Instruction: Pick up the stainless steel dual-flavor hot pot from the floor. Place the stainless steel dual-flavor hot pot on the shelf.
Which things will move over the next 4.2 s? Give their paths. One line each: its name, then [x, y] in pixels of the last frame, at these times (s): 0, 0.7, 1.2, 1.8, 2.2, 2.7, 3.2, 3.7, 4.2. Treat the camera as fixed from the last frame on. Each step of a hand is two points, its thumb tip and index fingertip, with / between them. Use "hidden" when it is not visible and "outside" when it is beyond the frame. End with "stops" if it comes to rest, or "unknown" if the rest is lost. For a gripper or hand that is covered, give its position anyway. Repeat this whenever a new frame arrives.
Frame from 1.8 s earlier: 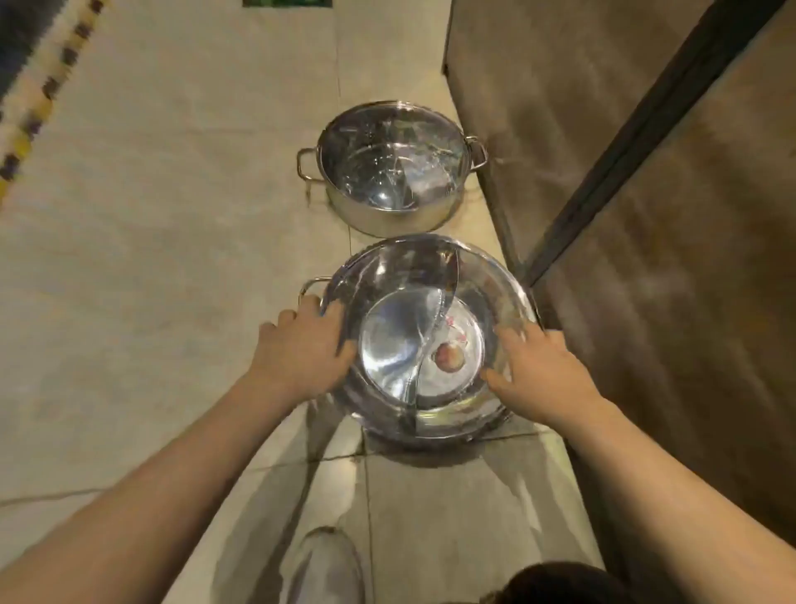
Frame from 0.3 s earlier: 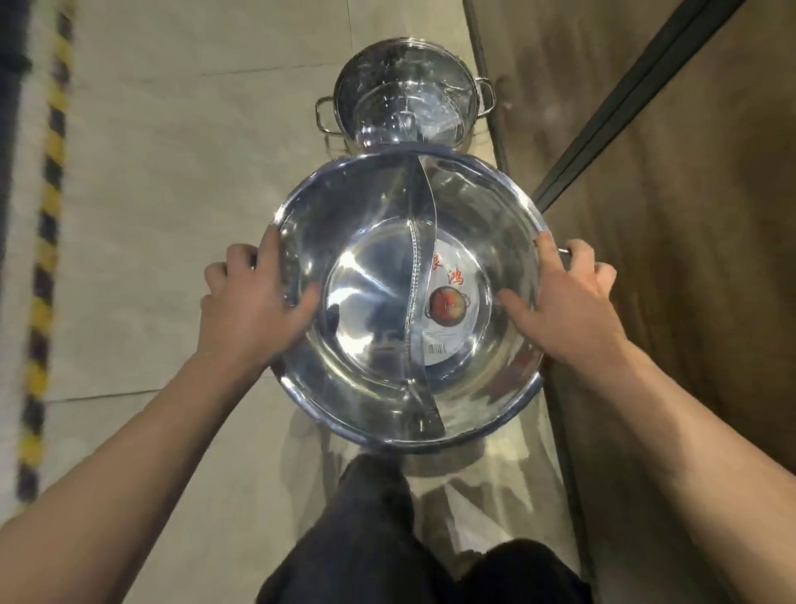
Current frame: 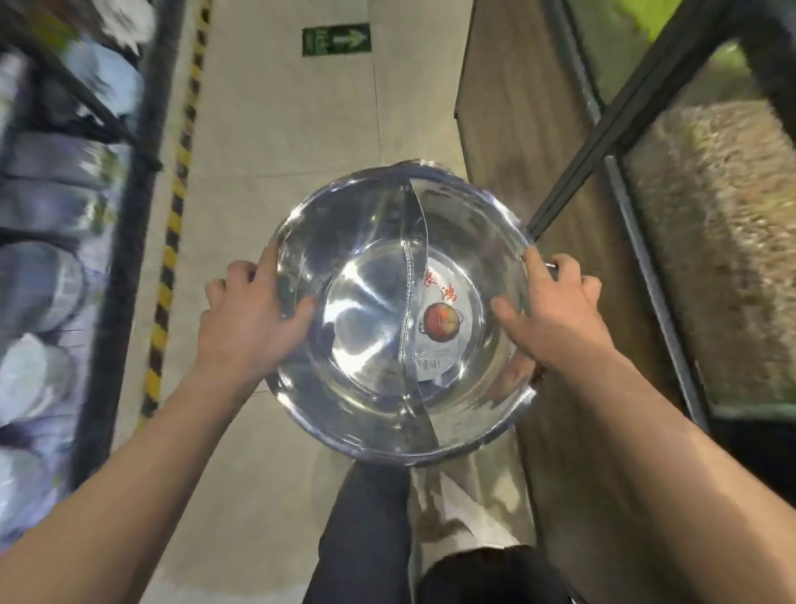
divided steel hot pot with label: [404, 314] hidden hidden hidden hidden hidden hidden outside outside

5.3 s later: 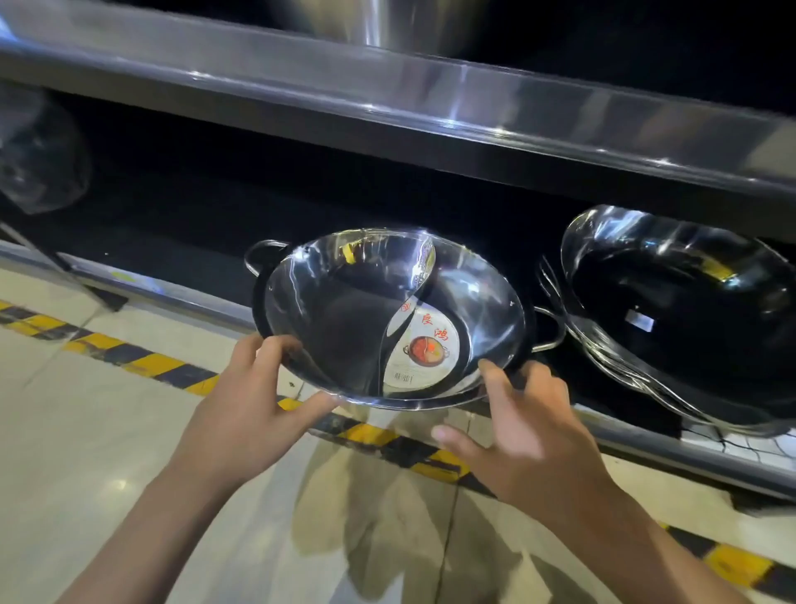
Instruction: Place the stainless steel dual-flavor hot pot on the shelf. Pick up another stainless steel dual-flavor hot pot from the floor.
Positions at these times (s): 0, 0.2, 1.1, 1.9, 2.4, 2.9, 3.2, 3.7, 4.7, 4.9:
divided steel hot pot with label: [396, 319] [386, 287] [439, 121] [439, 121] [439, 121] hidden hidden hidden hidden hidden
left hand: [338, 398]/[305, 346] [348, 356]/[313, 322] [361, 320]/[317, 281] unknown
right hand: [437, 426]/[480, 369] [438, 366]/[472, 326] [529, 363]/[545, 311] unknown

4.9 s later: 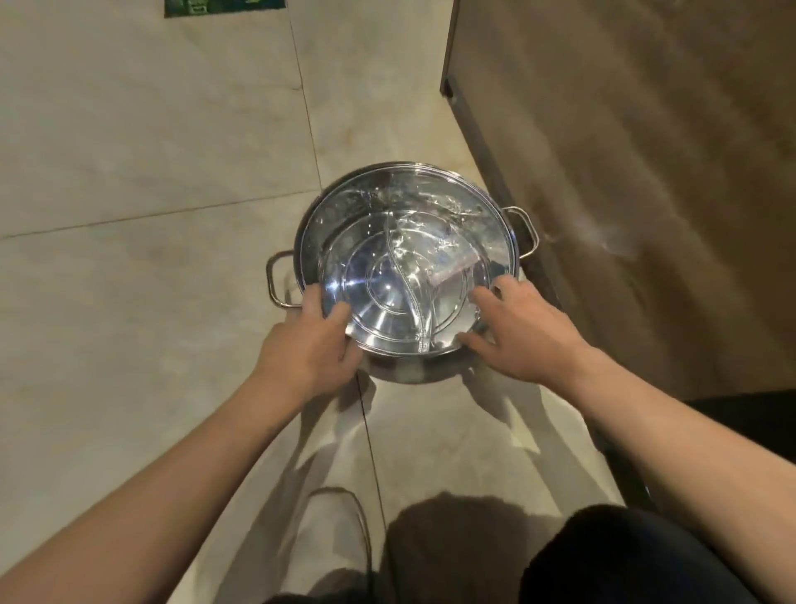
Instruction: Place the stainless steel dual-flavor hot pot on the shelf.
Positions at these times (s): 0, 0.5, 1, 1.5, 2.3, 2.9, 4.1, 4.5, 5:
divided steel hot pot with ringed base: [405, 262] [400, 258] [393, 349] [394, 366] hidden hidden hidden hidden hidden
left hand: [356, 342]/[339, 320] [326, 278]/[304, 259] [297, 337]/[281, 323] [318, 344]/[299, 317] unknown
right hand: [463, 333]/[475, 302] [459, 265]/[489, 241] [497, 323]/[523, 332] [466, 329]/[489, 290] unknown

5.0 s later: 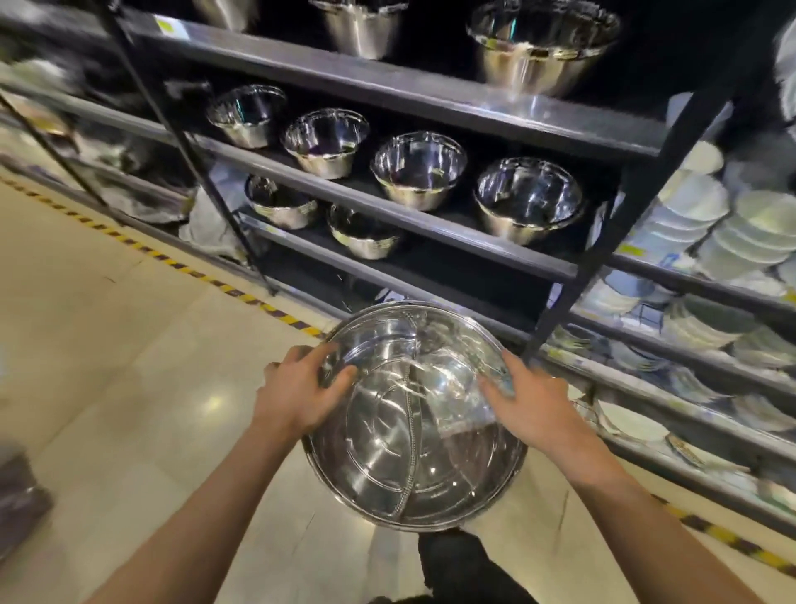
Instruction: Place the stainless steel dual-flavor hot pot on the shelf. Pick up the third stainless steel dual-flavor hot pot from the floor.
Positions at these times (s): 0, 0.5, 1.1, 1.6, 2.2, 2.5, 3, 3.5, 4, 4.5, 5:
divided steel hot pot with ringed base: [414, 415] [423, 331] [444, 302] [453, 292] [454, 283] [459, 280] [463, 280] [463, 280] hidden hidden hidden
left hand: [353, 364]/[337, 345] [391, 292]/[381, 282] [423, 273]/[418, 265] [433, 281]/[428, 267] [436, 304]/[423, 275] [445, 293]/[433, 269] [440, 291]/[437, 274] [410, 244]/[394, 238] [235, 195]/[205, 189] outside outside
right hand: [480, 374]/[500, 348] [476, 316]/[497, 304] [482, 296]/[497, 292] [495, 285]/[501, 307] [456, 312]/[492, 303] [465, 301]/[499, 291] [477, 309]/[492, 297] [441, 253]/[453, 246] [292, 173]/[311, 159] outside outside

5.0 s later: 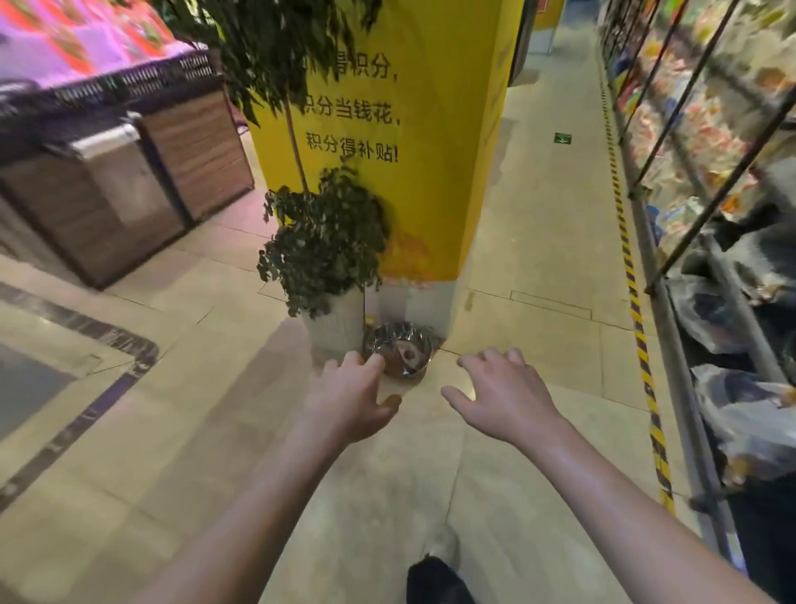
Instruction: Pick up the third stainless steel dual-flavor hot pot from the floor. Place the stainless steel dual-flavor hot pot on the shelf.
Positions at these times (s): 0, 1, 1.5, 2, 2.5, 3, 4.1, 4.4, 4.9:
divided steel hot pot with label: [402, 350] [402, 350] [402, 350] [402, 350] [403, 377] [406, 364] [508, 227] [561, 230] [627, 314]
left hand: [399, 398]/[376, 371] [388, 291]/[376, 286] [396, 343]/[389, 341] [388, 378]/[379, 374] [383, 373]/[371, 363] [386, 353]/[376, 342] [490, 177]/[480, 171] [555, 177]/[549, 169] [663, 265]/[677, 260]
right hand: [444, 385]/[464, 369] [412, 294]/[423, 297] [413, 346]/[420, 344] [408, 376]/[414, 369] [429, 363]/[440, 348] [429, 353]/[437, 337] [553, 203]/[578, 205] [612, 217]/[648, 224] [670, 338]/[724, 377]

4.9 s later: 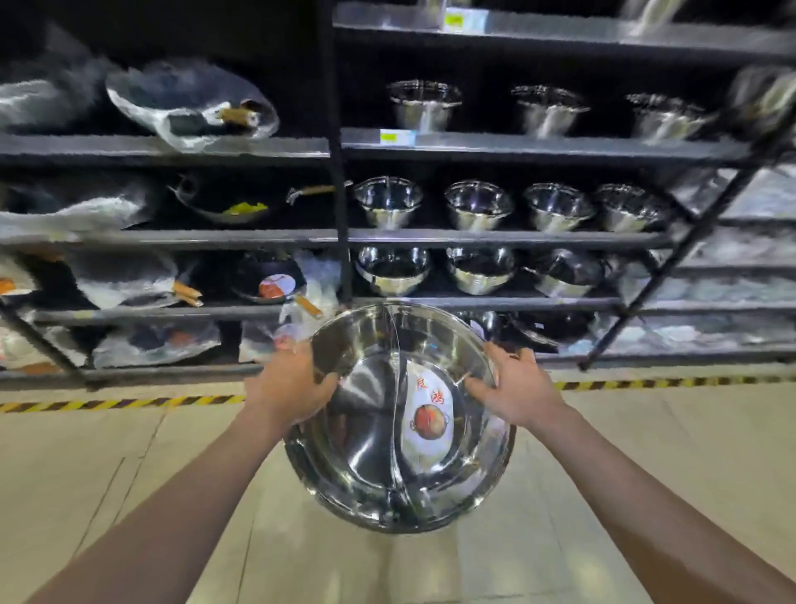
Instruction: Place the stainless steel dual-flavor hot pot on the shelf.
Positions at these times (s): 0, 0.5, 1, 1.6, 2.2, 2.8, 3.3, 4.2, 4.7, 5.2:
divided steel hot pot with label: [399, 416] [464, 360] [412, 309] [407, 358] [400, 345] [402, 333] [396, 326] [397, 326] [396, 327] [389, 329]
left hand: [338, 373]/[309, 358] [403, 343]/[376, 328] [376, 315]/[357, 308] [375, 372]/[360, 366] [375, 359]/[361, 344] [398, 384]/[393, 377] [389, 366]/[384, 354] [397, 381]/[390, 376] [409, 369]/[410, 346] [382, 370]/[387, 352]
right hand: [465, 381]/[484, 347] [508, 344]/[519, 322] [456, 319]/[464, 309] [435, 361]/[437, 352] [422, 344]/[425, 331] [420, 374]/[422, 366] [414, 362]/[414, 346] [460, 382]/[460, 381] [432, 351]/[431, 334] [443, 357]/[441, 337]

